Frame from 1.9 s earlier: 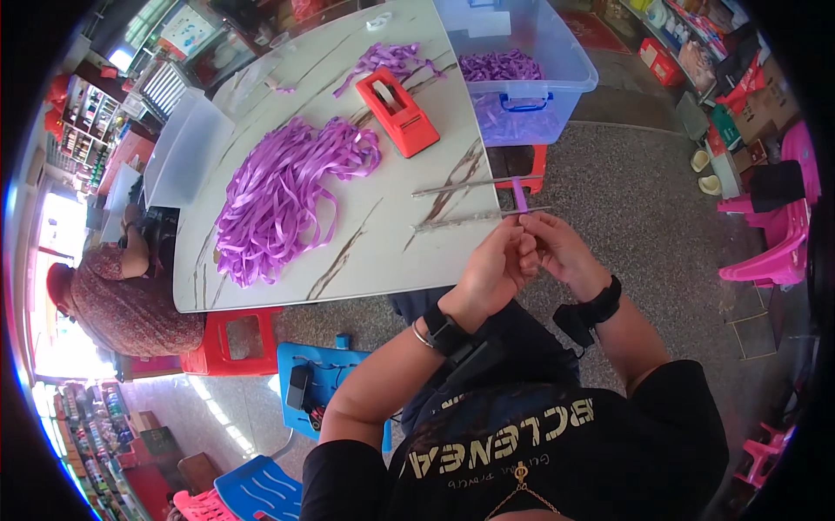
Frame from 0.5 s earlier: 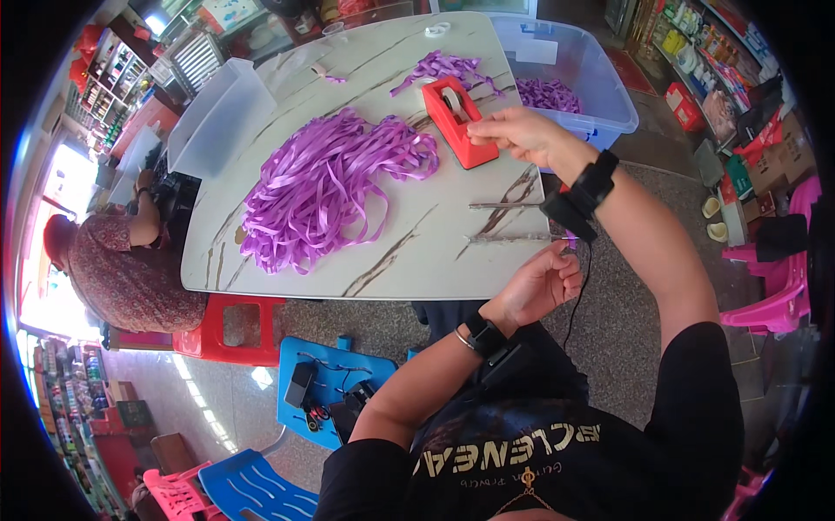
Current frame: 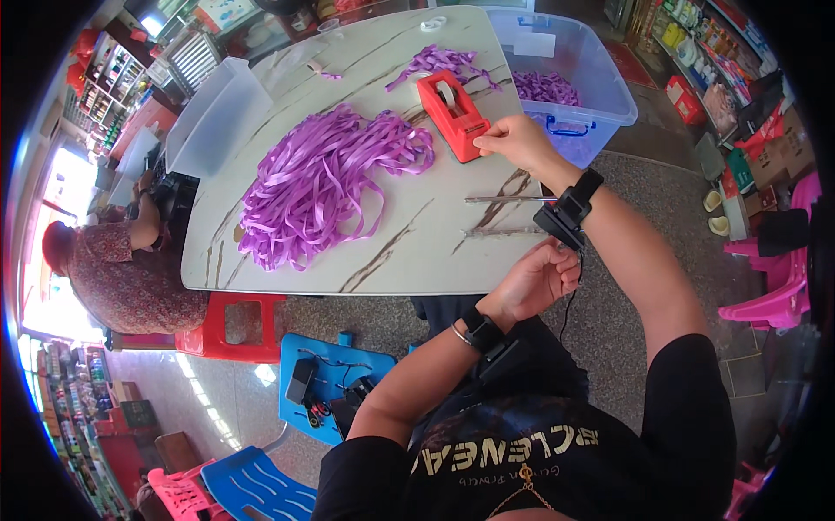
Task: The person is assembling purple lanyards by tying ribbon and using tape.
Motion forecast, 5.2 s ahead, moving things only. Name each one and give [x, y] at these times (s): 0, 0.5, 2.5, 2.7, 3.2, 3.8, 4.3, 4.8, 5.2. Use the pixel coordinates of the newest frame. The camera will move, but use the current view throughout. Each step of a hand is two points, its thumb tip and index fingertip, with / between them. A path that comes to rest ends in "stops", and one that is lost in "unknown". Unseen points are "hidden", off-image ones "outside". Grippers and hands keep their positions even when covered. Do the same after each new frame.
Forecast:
folded purple ribbon lanyard: [568, 229] [567, 225] [564, 221] [565, 220] [563, 221] [563, 219] [567, 219] [567, 221] [611, 236]
piece of clear tape: [472, 137] [551, 207] hidden hidden hidden hidden hidden hidden hidden
left hand: [565, 256]/[555, 252] [562, 254]/[567, 238] [561, 257]/[567, 245] [561, 257]/[568, 243] [561, 257]/[564, 246] [563, 256]/[569, 243] [564, 256]/[568, 245] [563, 247]/[560, 252] [502, 234]/[518, 220]
right hand: [478, 144]/[484, 147] [548, 200]/[558, 207] [564, 211]/[559, 220] [579, 199]/[570, 215] [558, 218]/[552, 224] [557, 213]/[549, 220] [565, 213]/[562, 224] [573, 206]/[556, 209] [615, 200]/[612, 211]

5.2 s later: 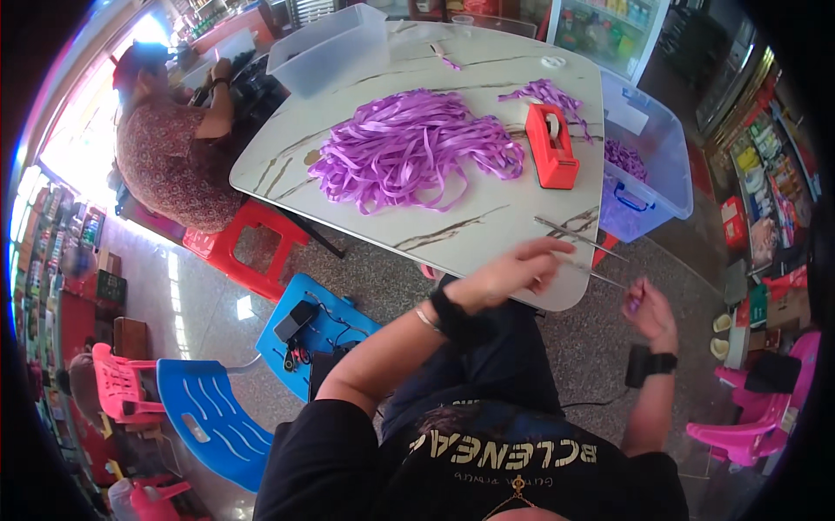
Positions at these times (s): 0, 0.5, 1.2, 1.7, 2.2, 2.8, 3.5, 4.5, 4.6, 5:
small purple ribbon bundle: [451, 64] [451, 64] [451, 64] [455, 69] [500, 88] hidden hidden hidden hidden hidden
long purple ribbon loop: hidden hidden hidden hidden hidden hidden [479, 203] [493, 278] [503, 280] [520, 321]
left hand: [556, 259]/[571, 254] [505, 243]/[515, 235] [490, 230]/[501, 229] [464, 58]/[455, 48] [501, 82]/[500, 81] [482, 159]/[479, 149] [509, 176]/[505, 184] [474, 207]/[482, 192] [480, 199]/[485, 190] [460, 174]/[465, 168]
right hand: [648, 274]/[642, 282] [597, 121]/[595, 119] [506, 193]/[497, 185] [524, 302]/[529, 298] [521, 309]/[526, 298] [523, 288]/[528, 287] [530, 268]/[537, 247] [527, 348]/[521, 347] [539, 352]/[532, 352] [554, 388]/[546, 389]

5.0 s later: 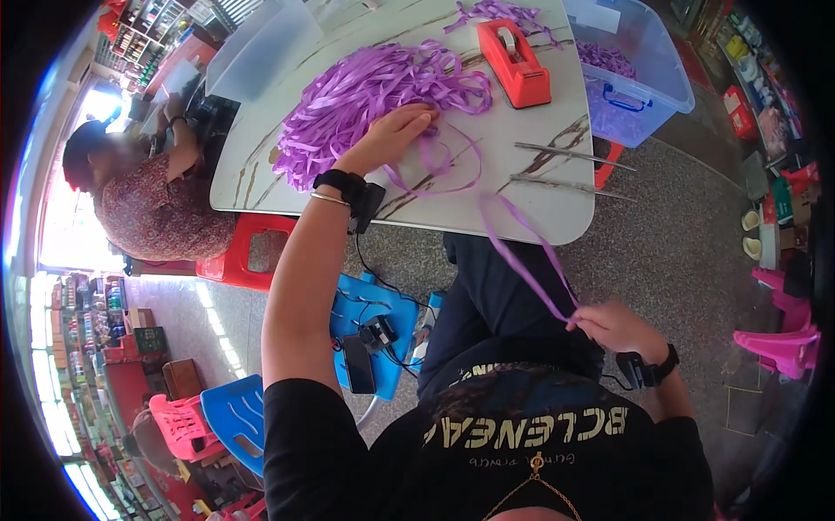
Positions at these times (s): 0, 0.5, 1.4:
long purple ribbon loop: [532, 258] [619, 303] [591, 256]
left hand: [426, 121]/[432, 113] [413, 99]/[417, 88] [583, 243]/[587, 259]
right hand: [583, 325]/[576, 327] [628, 306]/[619, 295] [633, 246]/[619, 221]

